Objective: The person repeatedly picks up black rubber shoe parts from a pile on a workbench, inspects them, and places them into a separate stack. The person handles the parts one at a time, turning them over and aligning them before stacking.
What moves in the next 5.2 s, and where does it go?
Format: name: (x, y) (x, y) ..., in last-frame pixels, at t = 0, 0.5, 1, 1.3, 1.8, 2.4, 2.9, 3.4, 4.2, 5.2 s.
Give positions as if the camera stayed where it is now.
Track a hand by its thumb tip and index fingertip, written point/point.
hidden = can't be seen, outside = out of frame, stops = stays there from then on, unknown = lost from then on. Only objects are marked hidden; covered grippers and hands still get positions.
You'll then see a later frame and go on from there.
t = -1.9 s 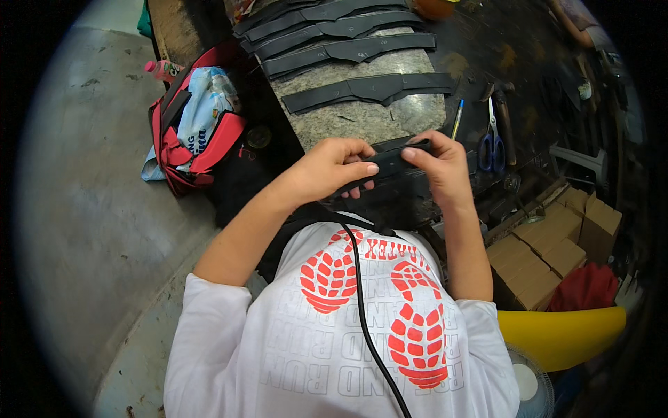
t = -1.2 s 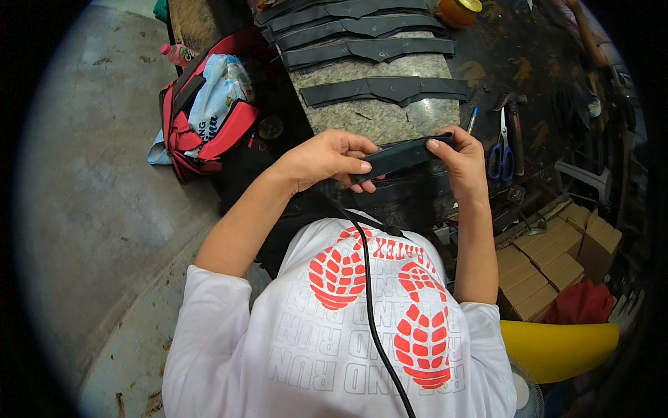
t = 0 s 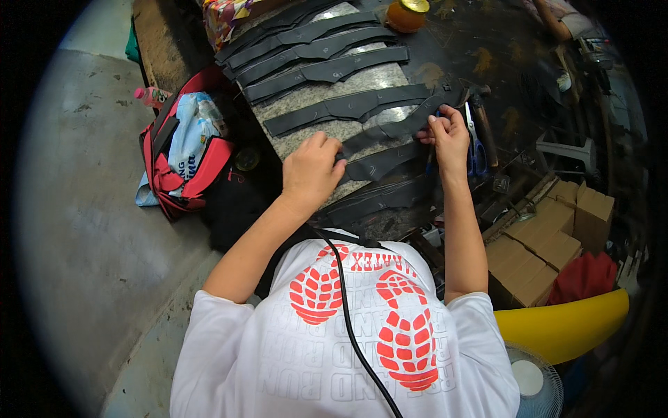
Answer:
hammer with wooden handle: (484, 120) (484, 114) (409, 134) (379, 151) (374, 147) (425, 139) (405, 103) (355, 123) (486, 127) (362, 187)
black rubber shoe strip: (391, 132) (372, 131) (361, 135) (360, 134) (354, 137) (367, 138) (355, 141) (355, 141) (383, 122) (350, 107)
left hand: (341, 163)/(337, 147) (323, 159)/(327, 144) (322, 161)/(322, 154) (321, 158)/(318, 151) (306, 158)/(305, 133) (320, 156)/(324, 144) (306, 125)/(312, 117) (296, 119)/(301, 113) (358, 129)/(360, 116) (319, 175)/(315, 152)
right hand: (429, 115)/(434, 106) (483, 127)/(494, 123) (421, 160)/(428, 136) (396, 170)/(399, 144) (388, 166)/(391, 142) (429, 159)/(436, 138) (419, 128)/(424, 108) (375, 138)/(377, 114) (486, 139)/(496, 130) (382, 198)/(383, 175)

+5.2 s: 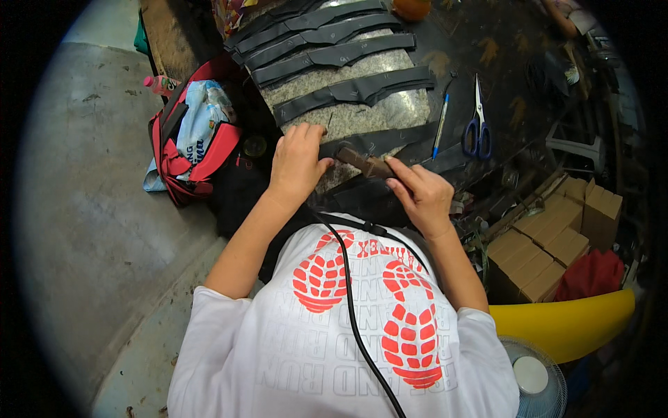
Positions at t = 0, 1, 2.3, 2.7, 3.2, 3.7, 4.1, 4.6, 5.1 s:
hammer with wooden handle: (367, 165) (496, 124) (466, 133) (451, 97) (463, 105) (463, 105) (463, 105) (470, 104) (416, 136)
black rubber shoe strip: (372, 144) (392, 112) (360, 89) stops
black rubber shoe strip: (388, 183) (388, 183) (415, 177) (413, 173) (376, 135) (380, 140) (363, 136) stops
left hand: (326, 158)/(322, 135) (385, 117)/(380, 103) (384, 188)/(387, 177) (383, 181)/(386, 167) (351, 163)/(347, 139) (352, 166)/(351, 134) (341, 160)/(345, 132) (347, 154)/(350, 137) (334, 153)/(335, 139)
right hand: (389, 181)/(390, 157) (496, 138)/(503, 130) (460, 154)/(470, 146) (445, 111)/(464, 106) (429, 128)/(448, 99) (410, 142)/(406, 116) (443, 123)/(439, 96) (471, 110)/(481, 102) (425, 151)/(431, 133)

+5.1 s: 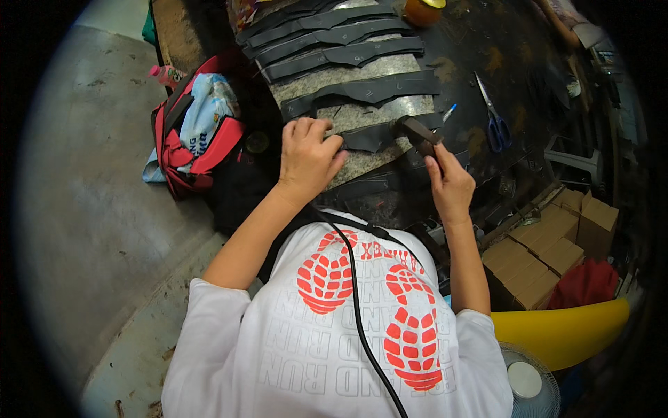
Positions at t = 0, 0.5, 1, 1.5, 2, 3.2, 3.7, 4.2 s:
hammer with wooden handle: (422, 139) (373, 162) (477, 142) (475, 147) (475, 147) (475, 147) (475, 147) (477, 136)
black rubber shoe strip: (369, 138) (371, 136) (374, 141) (395, 134) (368, 90) (373, 86) stops
black rubber shoe strip: (405, 177) (405, 177) (405, 177) (405, 177) (405, 177) (404, 179) (418, 165) (387, 130)
left hand: (339, 153)/(341, 138) (304, 147)/(312, 140) (361, 161)/(361, 133) (376, 148)/(384, 120) (346, 105)/(354, 78) (365, 115)/(370, 93) (395, 185)/(396, 168) (360, 145)/(366, 126)
right hand: (428, 155)/(434, 138) (385, 179)/(386, 152) (473, 150)/(485, 138) (406, 141)/(403, 113) (402, 105)/(382, 71) (429, 168)/(421, 153) (429, 176)/(435, 163) (468, 139)/(481, 126)

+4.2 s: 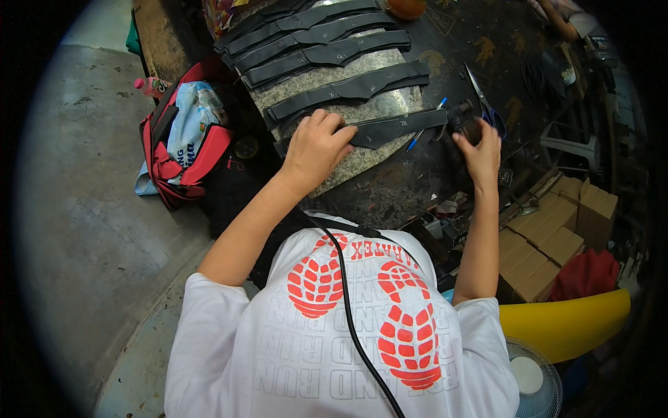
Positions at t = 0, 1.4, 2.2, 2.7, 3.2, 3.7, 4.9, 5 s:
hammer with wooden handle: (470, 131) (362, 147) hidden hidden hidden hidden (455, 157) (455, 163)
black rubber shoe strip: (374, 132) (363, 131) (372, 113) (362, 119) (356, 131) stops
black rubber shoe strip: (332, 54) (332, 54) (332, 54) (332, 54) (336, 62) (349, 81) (361, 101) (361, 100)
left hand: (347, 147)/(353, 127) (304, 136)/(311, 124) (346, 131)/(356, 104) (345, 143)/(351, 115) (318, 85)/(319, 57) (319, 92)/(323, 66) (333, 116)/(340, 92) (335, 115)/(341, 91)
right hand: (460, 134)/(474, 119) (378, 169)/(380, 147) (396, 123)/(385, 98) (391, 131)/(378, 106) (373, 67)/(364, 46) (390, 87)/(388, 60) (454, 162)/(470, 146) (454, 170)/(470, 156)

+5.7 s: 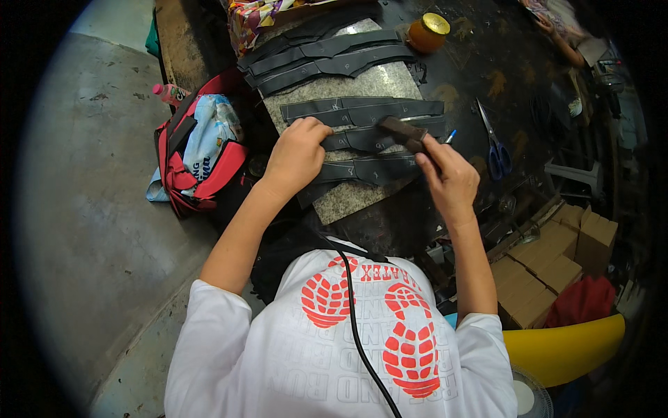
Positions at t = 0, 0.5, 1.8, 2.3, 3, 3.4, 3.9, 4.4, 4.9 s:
hammer with wooden handle: (409, 136) (473, 174) (470, 168) (473, 171) (419, 112) (363, 114) (441, 122) (469, 172) (469, 172)
black rubber shoe strip: (369, 139) (375, 138) (375, 168) (375, 168) (375, 168) (375, 168) (375, 168) (375, 168) hidden
black rubber shoe strip: (363, 111) (363, 111) (363, 110) (368, 113) (370, 112) (361, 111) (368, 112) (400, 142) (374, 169)
left hand: (316, 143)/(326, 134) (351, 150)/(354, 128) (338, 121)/(346, 99) (345, 126)/(349, 106) (345, 125)/(348, 109) (290, 118)/(295, 105) (350, 124)/(346, 103) (384, 154)/(397, 128) (350, 172)/(360, 146)
right hand: (414, 155)/(417, 131) (464, 180)/(474, 166) (387, 117)/(385, 90) (461, 170)/(476, 157) (441, 137)/(446, 117) (391, 134)/(383, 107) (446, 148)/(453, 130) (430, 181)/(469, 138) (394, 183)/(389, 143)

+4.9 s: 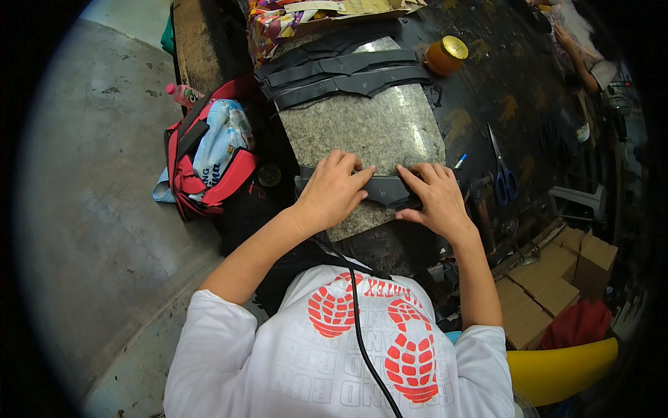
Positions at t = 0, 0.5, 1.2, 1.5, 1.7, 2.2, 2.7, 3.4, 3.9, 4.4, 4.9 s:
hammer with wooden handle: (481, 209) (481, 209) (481, 209) (481, 209) (481, 209) (493, 212) (497, 166) (447, 135) (409, 137) (491, 196) hidden
black rubber shoe strip: (362, 83) (365, 90) (371, 125) (386, 149) (391, 150) (395, 139) (401, 135) (393, 131) (390, 136) (396, 135) (421, 185)
left hand: (361, 192)/(372, 167) (343, 111)/(346, 88) (349, 135)/(357, 113) (367, 148)/(366, 136) (377, 147)/(371, 141) (381, 138)/(376, 135) (390, 131)/(383, 125) (351, 135)/(346, 129) (333, 124)/(329, 118) (373, 148)/(378, 125) (395, 190)/(412, 165)
right hand: (403, 205)/(401, 165) (393, 98)/(388, 72) (405, 129)/(403, 108) (422, 143)/(424, 127) (463, 176)/(476, 156) (490, 222)/(497, 213) (493, 187)/(497, 170) (448, 149)/(450, 130) (415, 150)/(412, 127) (484, 205)/(494, 195) (418, 204)/(427, 151)

